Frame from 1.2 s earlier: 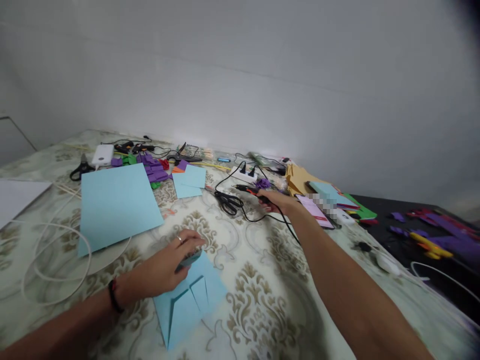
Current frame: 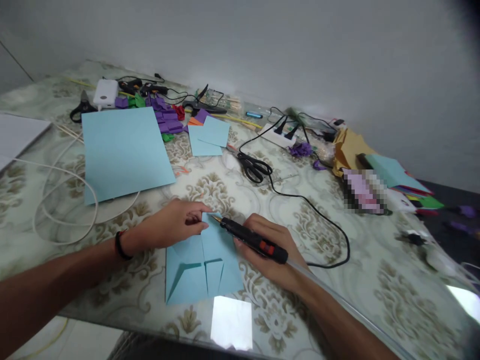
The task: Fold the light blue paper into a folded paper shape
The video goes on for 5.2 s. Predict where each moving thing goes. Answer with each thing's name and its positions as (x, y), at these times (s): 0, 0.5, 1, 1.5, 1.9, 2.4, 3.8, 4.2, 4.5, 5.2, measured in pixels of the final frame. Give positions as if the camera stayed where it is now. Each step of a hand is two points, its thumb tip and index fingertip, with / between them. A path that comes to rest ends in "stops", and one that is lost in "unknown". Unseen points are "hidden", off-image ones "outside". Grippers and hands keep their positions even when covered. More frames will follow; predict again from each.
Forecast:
black hot glue pen: (253, 239) (242, 239) (242, 239) (250, 237) (253, 235) (252, 231) (252, 230) (251, 231) (249, 237) (279, 200)
folded light blue paper: (203, 262) (203, 262) (203, 261) (202, 258) (201, 256) (200, 250) (200, 247) (202, 250) (202, 250) (207, 253)
left hand: (207, 226)/(213, 219) (206, 226)/(212, 222) (206, 227)/(212, 221) (206, 225)/(211, 219) (204, 223)/(210, 217) (205, 218)/(209, 211) (200, 216)/(206, 206) (197, 224)/(209, 211) (197, 225)/(209, 212) (196, 224)/(216, 218)
right hand: (236, 239)/(248, 251) (232, 241)/(244, 251) (234, 241)/(249, 250) (240, 239)/(257, 248) (244, 237)/(262, 247) (247, 236)/(262, 244) (252, 238)/(261, 243) (247, 237)/(259, 243) (243, 241)/(258, 248) (275, 211)/(277, 204)

